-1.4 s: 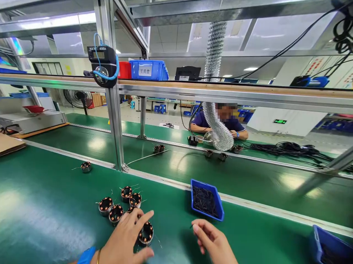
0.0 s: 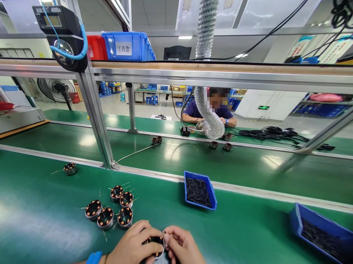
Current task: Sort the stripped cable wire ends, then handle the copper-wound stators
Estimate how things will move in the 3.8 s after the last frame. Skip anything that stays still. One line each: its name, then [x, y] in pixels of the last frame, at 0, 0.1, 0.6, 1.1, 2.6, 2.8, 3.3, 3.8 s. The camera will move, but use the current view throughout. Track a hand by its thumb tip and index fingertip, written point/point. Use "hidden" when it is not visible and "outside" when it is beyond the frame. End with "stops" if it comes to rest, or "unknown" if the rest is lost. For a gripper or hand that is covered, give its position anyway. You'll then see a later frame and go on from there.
copper-wound stator: [125, 218] [125, 218] [125, 218] [125, 218] [163, 223] stops
left hand: [153, 251]/[163, 253] [154, 250]/[163, 251] [154, 251]/[163, 252] [152, 255]/[157, 242] [166, 229]/[167, 220] stops
right hand: [164, 233]/[162, 239] [166, 231]/[162, 232] [163, 230]/[162, 243] unknown

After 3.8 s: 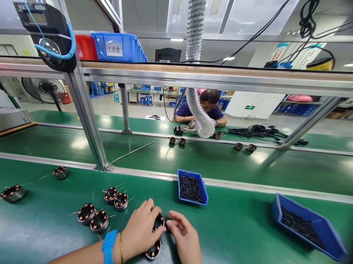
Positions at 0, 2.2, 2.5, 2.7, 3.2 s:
copper-wound stator: [121, 201] [121, 201] [122, 205] [133, 228] [149, 241]
copper-wound stator: [158, 222] [119, 147] stops

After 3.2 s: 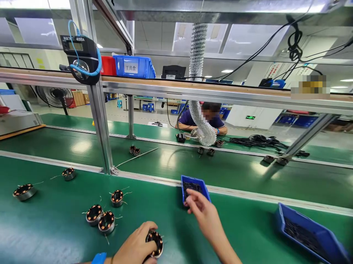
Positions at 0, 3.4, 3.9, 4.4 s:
copper-wound stator: [107, 222] hidden hidden [155, 255]
copper-wound stator: [154, 244] [157, 218] stops
right hand: [188, 197]/[185, 192] [166, 252]/[164, 244] unknown

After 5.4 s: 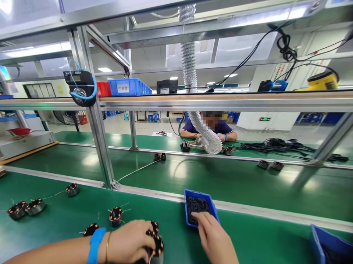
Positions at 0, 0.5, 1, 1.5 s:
copper-wound stator: [116, 216] [116, 216] [128, 239] outside
copper-wound stator: [156, 246] [136, 194] [125, 166] [125, 166]
copper-wound stator: [153, 229] [131, 163] stops
left hand: [152, 254]/[156, 251] [138, 164]/[136, 161] [119, 230]/[125, 222] outside
right hand: [198, 222]/[190, 214] [201, 209]/[199, 213] [194, 206]/[193, 206] [160, 253]/[159, 263]

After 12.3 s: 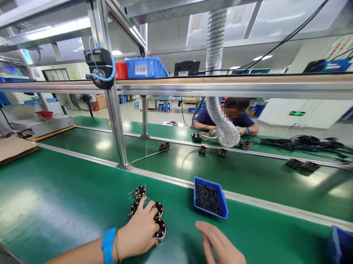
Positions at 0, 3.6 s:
copper-wound stator: [159, 230] [150, 149]
copper-wound stator: [135, 210] [157, 247]
left hand: [162, 247]/[156, 237] outside/[158, 262]

